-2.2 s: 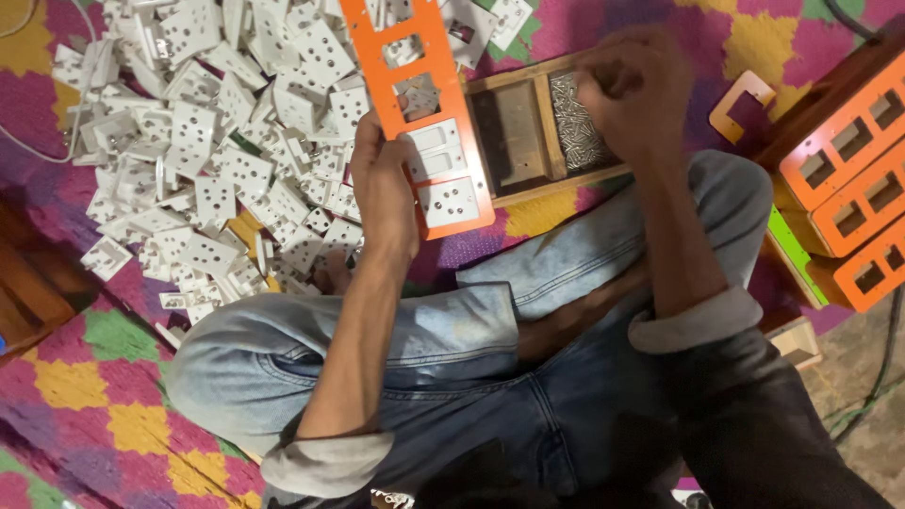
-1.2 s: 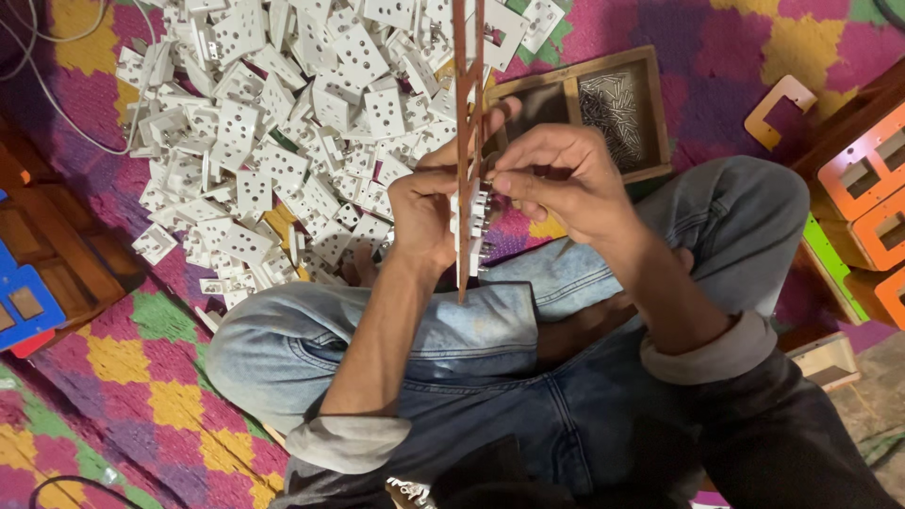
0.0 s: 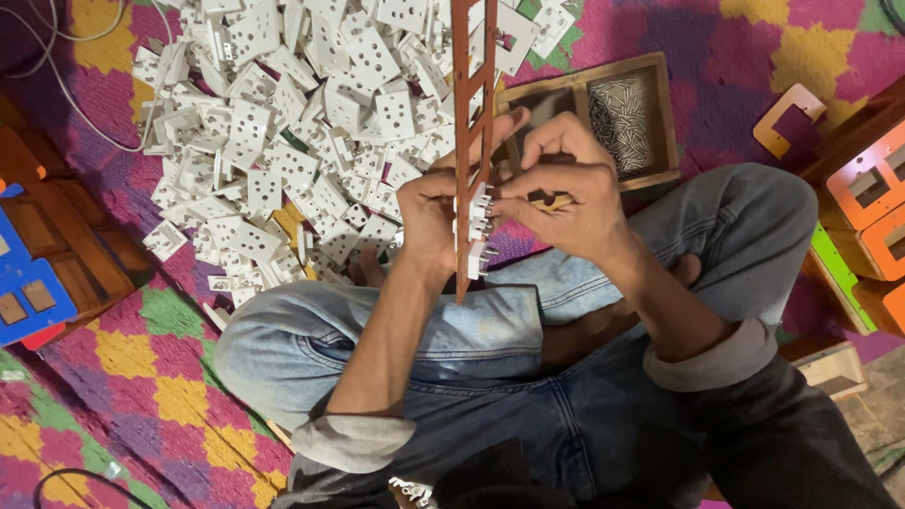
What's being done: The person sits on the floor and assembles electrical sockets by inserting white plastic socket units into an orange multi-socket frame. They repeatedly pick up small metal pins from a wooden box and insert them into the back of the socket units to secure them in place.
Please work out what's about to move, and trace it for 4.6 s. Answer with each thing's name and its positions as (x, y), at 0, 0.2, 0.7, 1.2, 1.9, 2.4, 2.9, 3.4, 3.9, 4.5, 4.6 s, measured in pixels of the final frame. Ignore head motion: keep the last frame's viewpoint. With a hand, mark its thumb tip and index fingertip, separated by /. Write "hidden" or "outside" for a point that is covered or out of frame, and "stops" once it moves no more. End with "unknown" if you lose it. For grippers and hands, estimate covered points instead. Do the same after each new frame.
orange multi-socket frame: (471, 139) (474, 134) (428, 120) (372, 140) (436, 105) (517, 139) (517, 146) (503, 135) (518, 132) (535, 135) (536, 136)
white five-hole socket unit: hidden hidden (466, 141) (466, 141) (555, 112) (530, 153) (519, 144) (504, 131) (517, 132) (529, 143) (529, 144)
left hand: (462, 183)/(510, 117) (464, 181)/(509, 120) (404, 140)/(412, 74) (337, 144)/(334, 75) (431, 134)/(415, 113) (504, 166)/(507, 134) (506, 147)/(512, 138) (484, 140)/(489, 124) (491, 148)/(505, 126) (510, 161)/(511, 122) (512, 162)/(512, 123)
right hand: (492, 211)/(504, 188) (496, 208)/(498, 175) (499, 166)/(498, 142) (480, 160)/(480, 127) (571, 109)/(564, 83) (543, 149)/(528, 130) (588, 81)/(588, 74) (607, 124)/(616, 101) (610, 94)/(614, 101) (536, 150)/(532, 156) (536, 151)/(531, 157)

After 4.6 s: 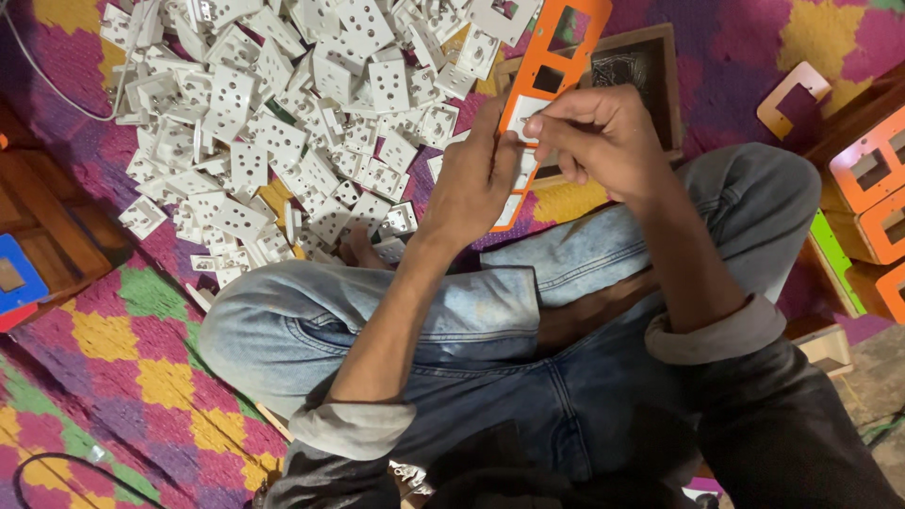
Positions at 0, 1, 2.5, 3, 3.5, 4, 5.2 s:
orange multi-socket frame: (537, 110) (545, 100) (535, 110) (531, 110) (528, 108) (518, 106) (488, 133)
white five-hole socket unit: (530, 119) (530, 132) (531, 130) (527, 131) (524, 128) (515, 123) (495, 158)
left hand: (512, 138)/(513, 97) (519, 150)/(521, 112) (504, 130)/(510, 112) (501, 127)/(509, 116) (500, 128)/(507, 122) (491, 127)/(495, 114) (496, 146)/(537, 108)
right hand: (538, 126)/(532, 132) (529, 137)/(533, 135) (638, 103)/(633, 87) (626, 106)/(630, 97) (630, 113)/(633, 103) (631, 101)/(638, 99) (535, 144)/(544, 131)

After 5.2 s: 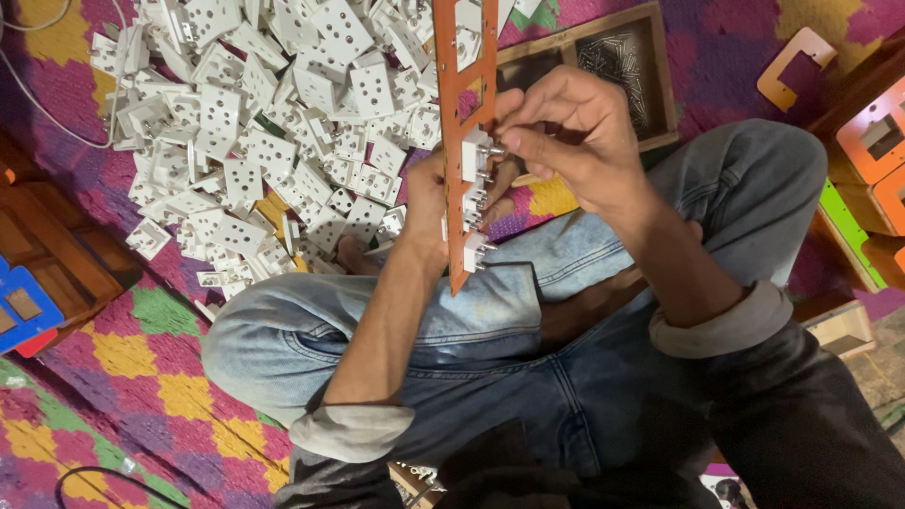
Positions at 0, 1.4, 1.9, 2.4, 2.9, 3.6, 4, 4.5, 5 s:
orange multi-socket frame: (465, 127) (449, 130) (444, 136) (439, 137) (422, 129) (242, 116) (277, 107) (348, 108) (371, 95)
wooden box of metal pins: (588, 85) (588, 85) (588, 85) (588, 85) (588, 85) (623, 59) (646, 47) stops
white five-hole socket unit: (475, 153) (460, 155) (455, 163) (451, 166) (439, 158) (244, 120) (276, 110) (347, 114) (381, 101)
left hand: (473, 141)/(516, 96) (457, 137)/(497, 100) (446, 135)/(497, 109) (449, 133)/(500, 101) (433, 140)/(462, 95) (230, 135)/(263, 114) (263, 132)/(291, 100) (313, 122)/(344, 97) (351, 113)/(361, 96)
right hand: (512, 135)/(520, 121) (485, 158)/(496, 144) (483, 166)/(496, 143) (477, 173)/(487, 155) (511, 121)/(525, 108) (638, 47)/(647, 35) (501, 130)/(503, 123) outside outside

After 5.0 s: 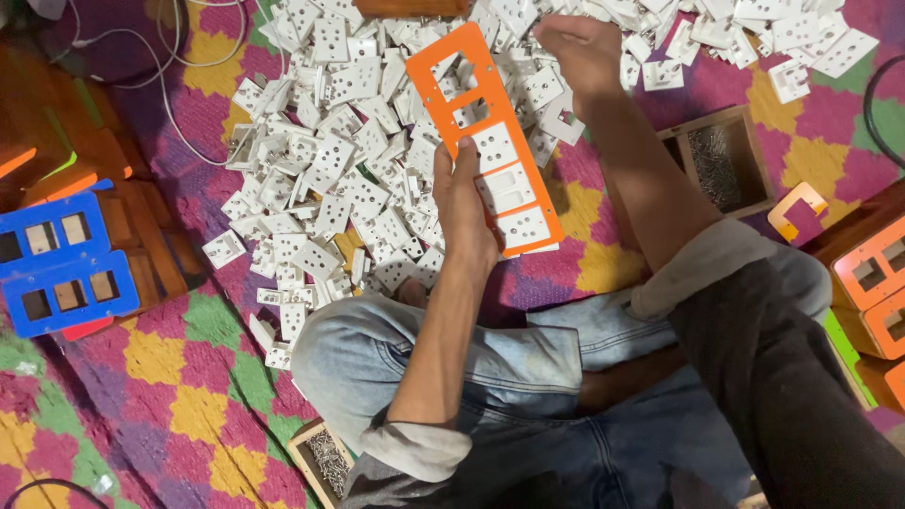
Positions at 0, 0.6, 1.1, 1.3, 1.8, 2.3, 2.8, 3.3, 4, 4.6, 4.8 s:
orange multi-socket frame: (485, 141) (543, 159) (570, 187) (557, 184) (560, 200) (567, 205) (571, 208) (570, 212) (579, 200) (575, 203) (569, 206)
white five-hole socket unit: (491, 147) (542, 167) (573, 196) (560, 191) (563, 204) (570, 209) (573, 212) (574, 212) (581, 205) (577, 208) (574, 211)
narrow white switch unit: hidden (587, 142) (578, 162) (562, 157) (568, 172) (573, 176) (574, 183) (577, 185) (588, 177) (584, 181) (579, 182)
left hand: (467, 149)/(475, 141) (528, 154)/(528, 138) (565, 166)/(564, 154) (551, 163)/(551, 145) (544, 174)/(561, 158) (557, 180)/(565, 164) (564, 184)/(571, 170) (562, 185)/(574, 170) (568, 173)/(575, 180) (566, 177)/(572, 185) (560, 178)/(565, 186)
right hand: (538, 33)/(539, 23) (610, 154)/(606, 139) (608, 162)/(614, 155) (710, 140)/(718, 129) (717, 156)/(718, 151) (594, 180)/(585, 171) (572, 180)/(576, 170) (570, 182)/(576, 172) (738, 154)/(741, 148) (712, 169)/(715, 163) (711, 174)/(713, 171)

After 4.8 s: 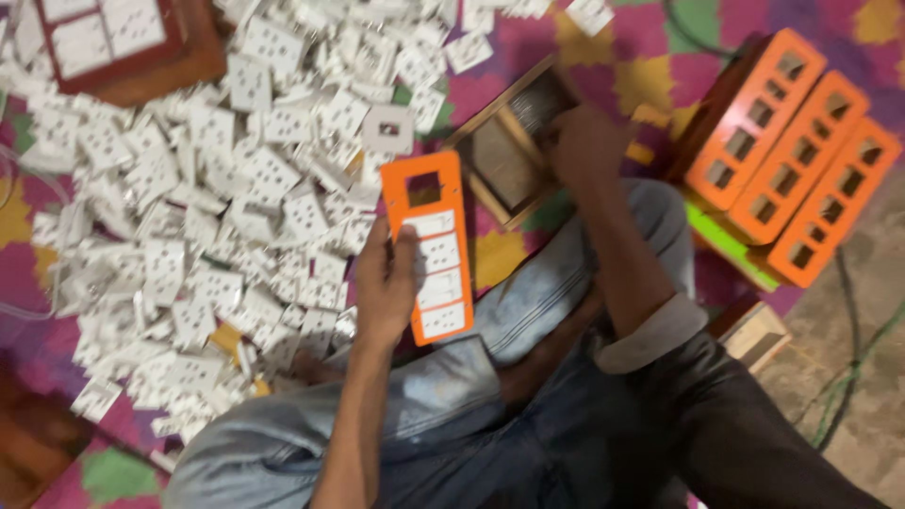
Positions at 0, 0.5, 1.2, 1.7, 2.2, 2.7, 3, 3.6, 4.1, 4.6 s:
orange multi-socket frame: (431, 250) (436, 238) (429, 247) (417, 246) (426, 243) (428, 242) (423, 232) (390, 257) (395, 268) (399, 267)
white five-hole socket unit: (438, 253) (441, 239) (431, 248) (423, 250) (430, 247) (430, 240) (428, 233) (399, 274) (401, 286) (405, 285)
narrow white switch unit: (430, 223) (434, 208) (419, 215) (413, 219) (418, 213) (418, 208) (414, 198) (392, 234) (399, 247) (404, 246)
left hand: (409, 230)/(419, 232) (410, 212)/(422, 211) (395, 218)/(401, 209) (387, 225)/(394, 217) (393, 219)/(400, 214) (392, 212)/(401, 208) (386, 206)/(394, 196) (376, 234)/(397, 185) (382, 234)/(416, 187) (389, 234)/(424, 192)
right hand: (554, 146)/(554, 141) (564, 132)/(559, 127) (550, 150)/(564, 144) (561, 154)/(553, 143) (554, 142)/(549, 133) (550, 135)/(555, 130) (556, 132)/(566, 129) (436, 214)/(444, 200) (424, 230)/(428, 214) (428, 229)/(436, 220)

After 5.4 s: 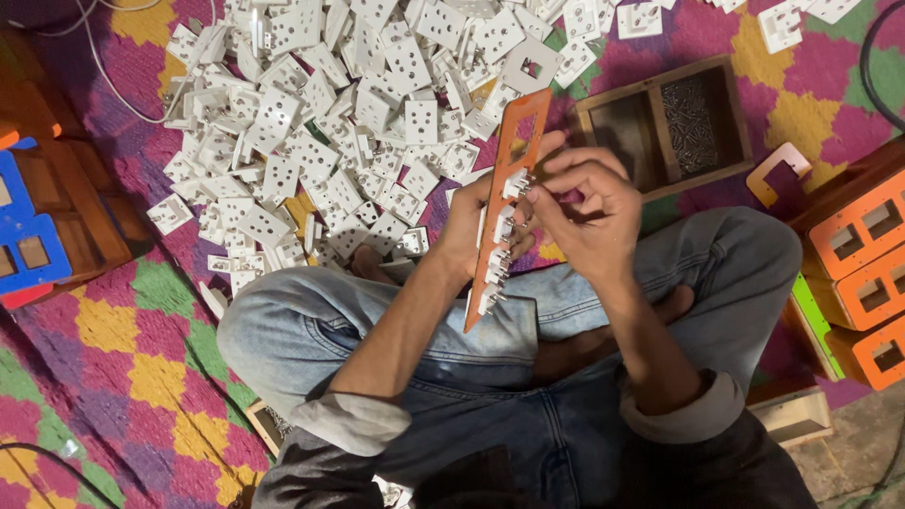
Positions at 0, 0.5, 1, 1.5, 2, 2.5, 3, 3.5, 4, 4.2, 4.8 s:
orange multi-socket frame: (505, 209) (504, 209) (503, 210) (507, 213) (389, 159) (444, 148) (529, 206) (480, 187) (480, 192) (492, 197) (531, 242)
white five-hole socket unit: (503, 225) (502, 225) (500, 228) (507, 230) (376, 149) (445, 148) (531, 210) (483, 196) (486, 203) (499, 206) (529, 248)
narrow white switch unit: (516, 185) (515, 187) (513, 189) (520, 192) (343, 100) (427, 101) (535, 174) (486, 154) (487, 165) (500, 167) (541, 214)
white five-hole socket unit: hidden hidden hidden hidden (497, 211) (540, 193) (538, 169) (536, 145) (548, 145) (580, 140) (546, 175)
left hand: (515, 178)/(554, 140) (513, 183)/(554, 144) (509, 185)/(551, 142) (513, 182)/(554, 145) (337, 127)/(370, 108) (393, 120)/(407, 110) (506, 168)/(505, 160) (468, 138)/(473, 123) (467, 149)/(474, 138) (487, 158)/(490, 141) (532, 187)/(530, 147)
right hand: (536, 189)/(543, 175) (532, 197)/(541, 189) (530, 195)/(536, 186) (536, 198)/(546, 179) (517, 219)/(522, 188) (556, 187)/(548, 185) (620, 162)/(625, 149) (540, 194)/(546, 144) (555, 159)/(563, 140) (601, 152)/(608, 130) (622, 137)/(631, 134)

